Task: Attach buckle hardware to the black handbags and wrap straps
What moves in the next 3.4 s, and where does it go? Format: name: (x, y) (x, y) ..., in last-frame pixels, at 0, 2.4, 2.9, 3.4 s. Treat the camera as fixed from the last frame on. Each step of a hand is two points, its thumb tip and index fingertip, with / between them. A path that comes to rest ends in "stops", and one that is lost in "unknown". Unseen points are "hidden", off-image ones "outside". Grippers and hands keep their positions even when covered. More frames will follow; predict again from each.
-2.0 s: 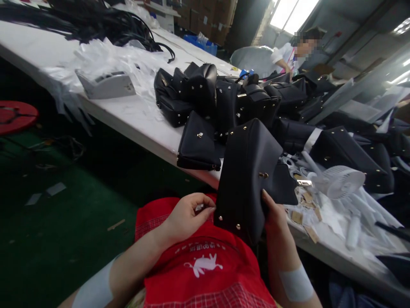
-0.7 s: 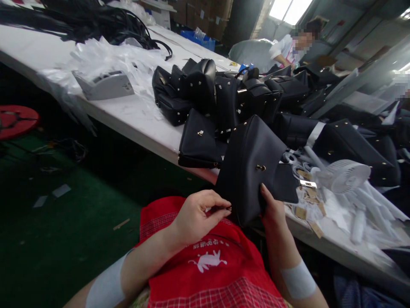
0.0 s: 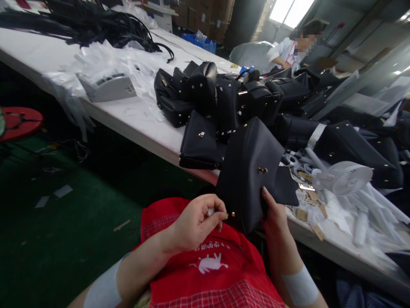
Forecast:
black handbag with gold clasp: (251, 174) (273, 169) (397, 50) (347, 79)
right hand: (263, 188)/(265, 181) (277, 188)/(271, 194) (331, 96)/(335, 95) (209, 164)/(210, 159)

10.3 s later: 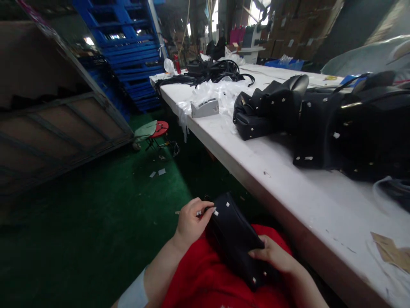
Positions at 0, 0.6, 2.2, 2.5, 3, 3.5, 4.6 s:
black handbag with gold clasp: (237, 240) (233, 242) (237, 242) (248, 231) (253, 223) (250, 223) (254, 219)
left hand: (213, 209)/(214, 208) (210, 218)/(209, 219) (231, 213)/(228, 214) (231, 215)/(226, 214) (246, 262)/(248, 262) (243, 263)/(241, 269) (256, 265)/(254, 264)
right hand: (251, 258)/(246, 256) (243, 262)/(241, 260) unknown

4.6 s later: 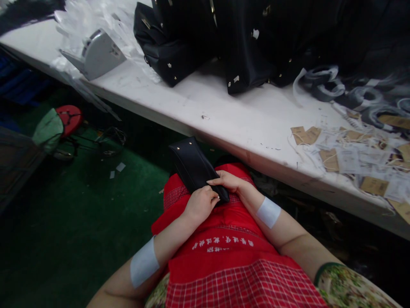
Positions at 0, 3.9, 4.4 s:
black handbag with gold clasp: (197, 169) outside outside
black handbag with gold clasp: hidden (263, 117) (253, 142)
left hand: (218, 199)/(217, 199) (149, 151)/(157, 168) (198, 159)/(202, 163)
right hand: (209, 185)/(208, 183) (312, 107)/(302, 119) (260, 128)/(267, 126)

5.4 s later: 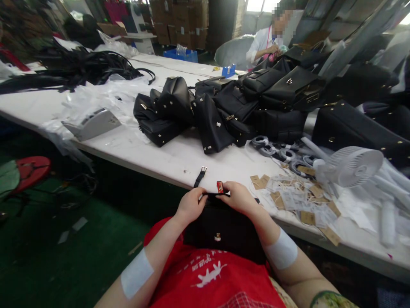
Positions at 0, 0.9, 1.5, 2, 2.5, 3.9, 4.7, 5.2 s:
left hand: (205, 196)/(209, 194) (212, 228)/(213, 219) (212, 217)/(211, 221) (202, 218)/(199, 225) (202, 211)/(202, 215) (210, 216)/(208, 222) (209, 224)/(211, 218) (212, 218)/(213, 220)
right hand: (218, 196)/(218, 188) (220, 221)/(216, 208) (219, 221)/(216, 209) (219, 220)/(216, 209) (219, 220)/(216, 209) (219, 221)/(215, 209) (220, 222)/(217, 213) (219, 222)/(216, 215)

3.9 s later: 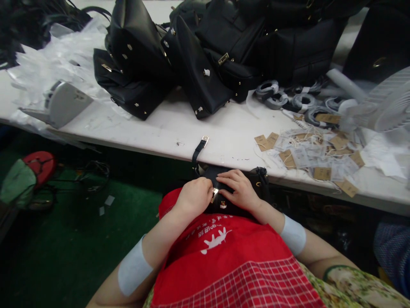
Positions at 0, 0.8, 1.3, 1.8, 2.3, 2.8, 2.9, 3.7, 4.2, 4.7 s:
left hand: (210, 187)/(209, 192) (210, 194)/(212, 189) (213, 188)/(214, 189) (210, 183)/(210, 186) (216, 190)/(216, 183) (221, 186)/(220, 185) (221, 184)/(219, 186) (212, 191)/(211, 196) (213, 186)/(219, 185) (215, 187)/(217, 188)
right hand: (220, 190)/(215, 180) (221, 191)/(217, 183) (220, 191)/(216, 185) (219, 186)/(214, 177) (223, 184)/(217, 176) stops

